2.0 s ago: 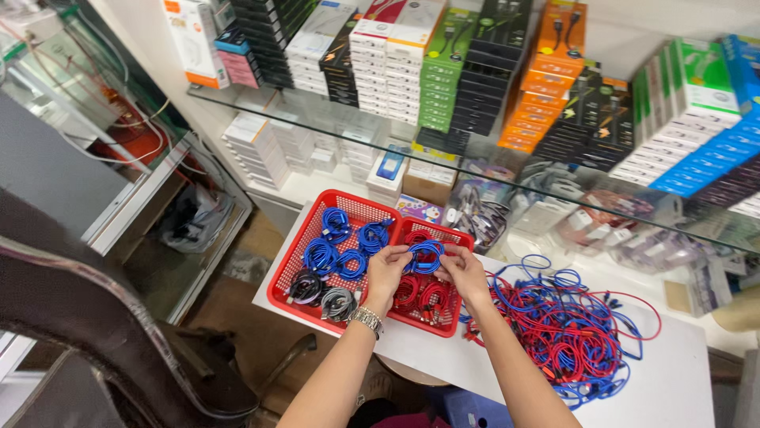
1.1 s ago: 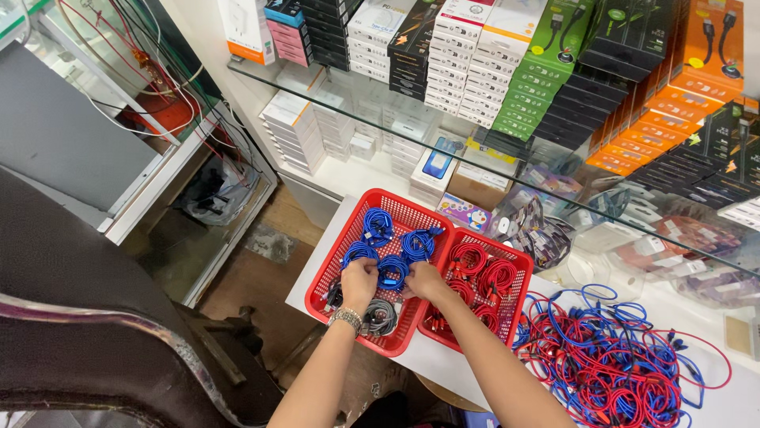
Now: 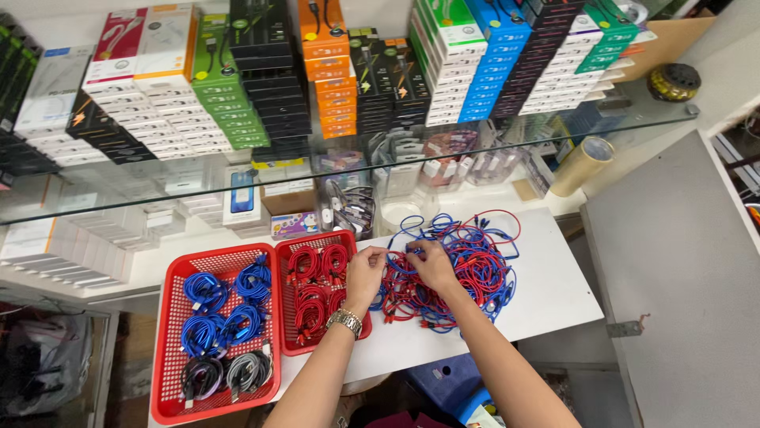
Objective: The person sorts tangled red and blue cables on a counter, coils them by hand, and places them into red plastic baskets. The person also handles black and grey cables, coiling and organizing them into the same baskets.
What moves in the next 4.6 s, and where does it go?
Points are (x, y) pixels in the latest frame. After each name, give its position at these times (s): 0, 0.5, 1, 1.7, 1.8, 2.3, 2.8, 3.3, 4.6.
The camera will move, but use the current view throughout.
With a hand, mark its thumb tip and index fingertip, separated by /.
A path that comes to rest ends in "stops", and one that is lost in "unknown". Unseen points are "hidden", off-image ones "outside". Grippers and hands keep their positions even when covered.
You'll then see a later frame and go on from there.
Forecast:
black cable: hidden (432, 245) (393, 279) (379, 319) (379, 318) (381, 295) (406, 243) (407, 212) (390, 240)
left hand: (384, 253)/(386, 252) (410, 253)/(418, 253) (406, 241)/(416, 244) (380, 233)/(392, 234) (385, 240)/(398, 239) (383, 253)/(386, 256) (396, 242)/(404, 240) (393, 208)/(402, 217) (376, 214)/(390, 216)
right hand: (409, 256)/(412, 244) (457, 228)/(445, 228) (415, 270)/(402, 278) (365, 309)/(356, 312) (393, 273)/(377, 275) (464, 237)/(459, 226) (482, 215)/(475, 207) (506, 222)/(496, 220) (405, 222)/(399, 227)

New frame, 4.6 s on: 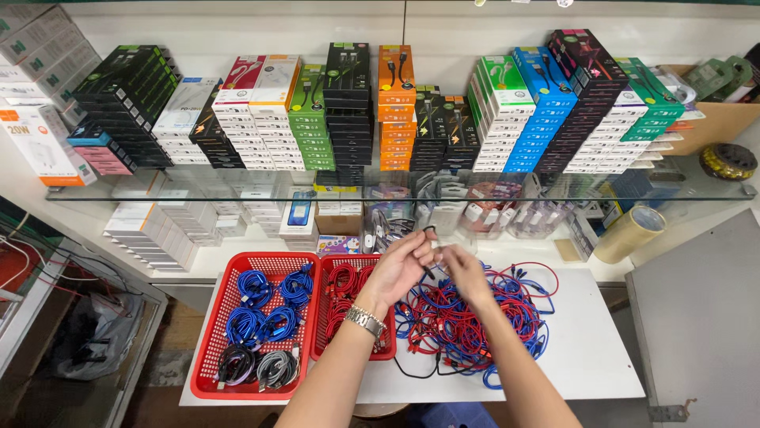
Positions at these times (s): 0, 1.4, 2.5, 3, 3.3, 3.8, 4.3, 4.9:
black cable: (427, 264) (412, 261) (422, 284) (412, 255) (416, 281) (436, 264) (411, 243) (433, 284)
left hand: (420, 235)/(431, 239) (394, 225)/(400, 224) (424, 270)/(417, 291) (406, 233)/(419, 234) (420, 276)/(412, 280) (424, 241)/(435, 249) (420, 241)/(419, 243) (434, 268)/(438, 278)
right hand: (443, 252)/(436, 255) (433, 286)/(421, 295) (444, 282)/(442, 286) (412, 301)/(405, 307) (433, 300)/(435, 294) (446, 281)/(442, 269) (441, 278)/(428, 281) (452, 262)/(451, 267)

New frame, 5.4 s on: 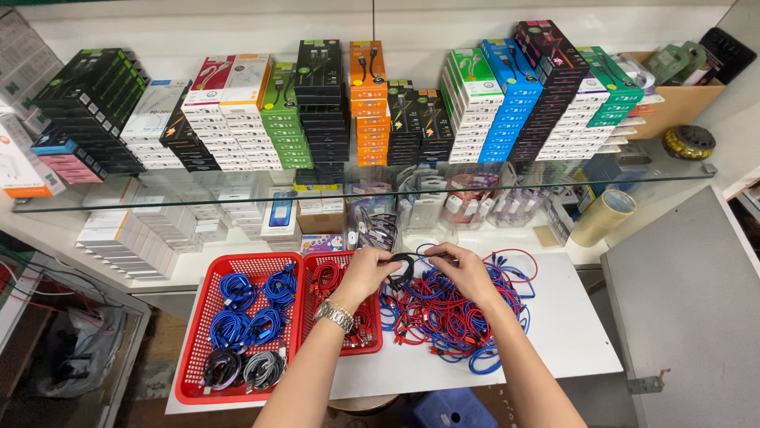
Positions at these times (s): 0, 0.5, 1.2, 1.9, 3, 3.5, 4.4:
black cable: (399, 269) (410, 258) (396, 259) (305, 284) (225, 352) (218, 355) (216, 369)
left hand: (400, 267)/(396, 266) (403, 253)/(409, 255) (391, 257)/(389, 252) (293, 286)/(291, 282) (217, 343)/(210, 343) (199, 363)/(201, 361) (270, 284)/(270, 281)
right hand: (432, 263)/(429, 256) (423, 252)/(415, 248) (404, 261)/(399, 242) (315, 275)/(307, 267) (242, 330)/(240, 329) (226, 345)/(225, 336) (281, 287)/(282, 280)

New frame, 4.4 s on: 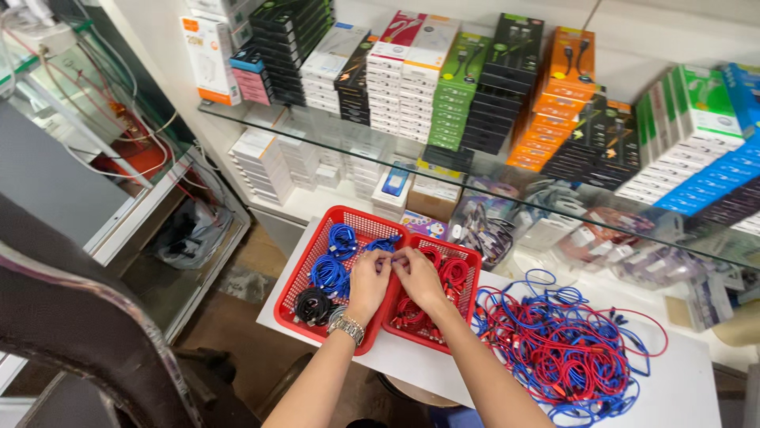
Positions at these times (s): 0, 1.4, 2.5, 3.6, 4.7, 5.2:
red cable: hidden hidden (552, 310) (548, 274) (587, 265) (580, 301)
left hand: (389, 259)/(389, 256) (557, 316)/(554, 312) (546, 281)/(552, 298) (477, 225)/(490, 236) (466, 231)/(476, 243) (523, 295)/(516, 313)
right hand: (396, 265)/(397, 258) (571, 368)/(572, 348) (573, 342)/(570, 314) (608, 319)/(591, 326) (696, 317)/(697, 310) (606, 314)/(596, 308)

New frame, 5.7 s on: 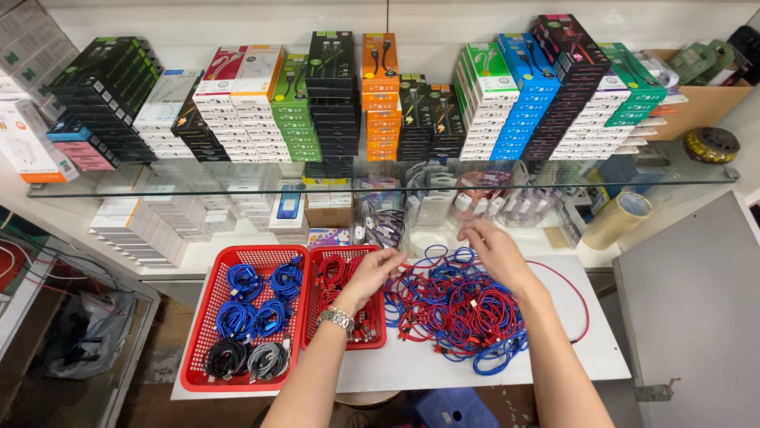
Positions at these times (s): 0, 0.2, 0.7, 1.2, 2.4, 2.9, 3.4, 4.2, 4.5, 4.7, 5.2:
red cable: (433, 266) (424, 259) (429, 261) (420, 220) (400, 254) (404, 268) (366, 240) (396, 245) (407, 250) (384, 267) (372, 262)
left hand: (405, 256)/(406, 268) (415, 249)/(417, 261) (418, 261)/(423, 271) (362, 232)/(370, 246) (379, 234)/(389, 243) (393, 278)/(391, 296) (326, 226)/(331, 233) (360, 270)/(352, 271) (339, 272)/(337, 287) (372, 274)/(369, 288) (354, 245)/(364, 249)
right hand: (467, 233)/(460, 234) (419, 266)/(418, 252) (442, 264)/(438, 266) (466, 236)/(460, 234) (415, 255)/(407, 249) (419, 261)/(420, 262) (421, 265)/(417, 271) (458, 226)/(450, 215) (497, 229)/(496, 223) (457, 251)/(462, 234) (412, 269)/(409, 268)

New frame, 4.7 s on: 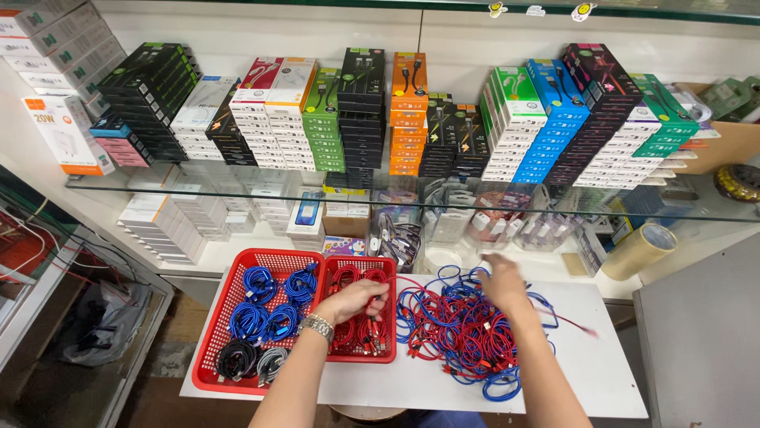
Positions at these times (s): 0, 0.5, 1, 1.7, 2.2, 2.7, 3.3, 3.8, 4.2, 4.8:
red cable: (398, 281) (387, 274) (398, 295) (381, 273) (386, 262) (391, 282) (401, 269) (410, 268) (415, 272) (411, 290)
left hand: (386, 286)/(381, 300) (370, 256)/(381, 262) (394, 291)/(389, 316) (380, 263)/(379, 278) (378, 243)/(387, 247) (388, 260)/(398, 284) (395, 273)/(388, 274) (404, 272)/(400, 267) (408, 275)/(404, 268) (402, 285)/(405, 278)
right hand: (473, 270)/(479, 253) (427, 285)/(424, 284) (425, 282)/(423, 281) (413, 278)/(411, 276) (393, 299)/(390, 299) (399, 290)/(399, 271) (427, 279)/(425, 272) (420, 278)/(418, 269) (423, 275)/(424, 269) (414, 292)/(415, 272)

